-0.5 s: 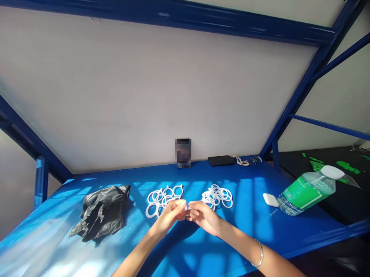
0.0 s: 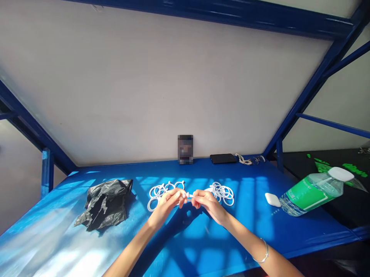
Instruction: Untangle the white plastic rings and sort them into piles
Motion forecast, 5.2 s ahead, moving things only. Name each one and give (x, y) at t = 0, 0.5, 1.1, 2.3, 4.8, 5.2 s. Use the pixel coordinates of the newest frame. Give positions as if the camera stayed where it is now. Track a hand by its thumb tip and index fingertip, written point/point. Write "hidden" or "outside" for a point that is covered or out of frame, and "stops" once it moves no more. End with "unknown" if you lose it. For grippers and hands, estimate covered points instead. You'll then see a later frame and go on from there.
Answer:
white plastic ring: (190, 196) (216, 188) hidden hidden hidden hidden
white plastic ring: (180, 186) (180, 187) (190, 187) (194, 200) hidden hidden
left hand: (181, 191)/(186, 198) (186, 190)/(184, 189) (190, 189)/(189, 194) (191, 193)/(184, 206) (182, 181)/(183, 191) (189, 187)/(186, 197)
right hand: (192, 198)/(195, 206) (214, 184)/(217, 192) (202, 190)/(198, 186) (199, 196)/(203, 206) unknown

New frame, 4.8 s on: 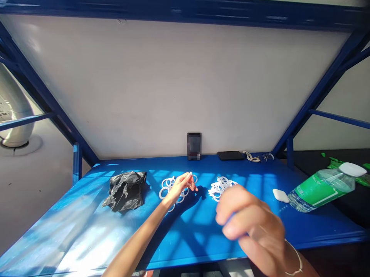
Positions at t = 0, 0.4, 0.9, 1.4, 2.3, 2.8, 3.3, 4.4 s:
white plastic ring: (193, 178) (196, 181) (199, 188) (210, 171) (221, 179) hidden hidden hidden
white plastic ring: hidden hidden hidden hidden (183, 175) (194, 175) (196, 181) (217, 169)
left hand: (192, 173)/(192, 182) (198, 178)/(195, 188) (197, 177)/(186, 191) (181, 172)/(180, 174) (189, 178)/(186, 182) (194, 176)/(192, 186) (199, 182)/(194, 193) (181, 177)/(180, 179)

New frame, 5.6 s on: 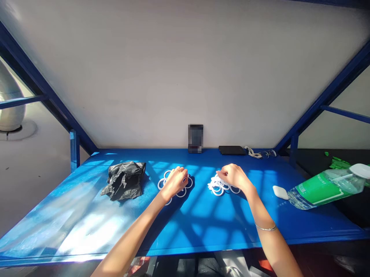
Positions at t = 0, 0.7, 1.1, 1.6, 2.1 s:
white plastic ring: (222, 174) (212, 164) stops
white plastic ring: (183, 174) (198, 182) (199, 183) (198, 176) (213, 174)
left hand: (186, 176)/(186, 180) (201, 179)/(195, 179) (201, 180)/(192, 189) (195, 172)/(195, 180) (174, 169)/(173, 171)
right hand: (218, 171)/(229, 177) (199, 179)/(199, 183) (198, 181)/(203, 190) (202, 172)/(203, 182) (211, 171)/(211, 174)

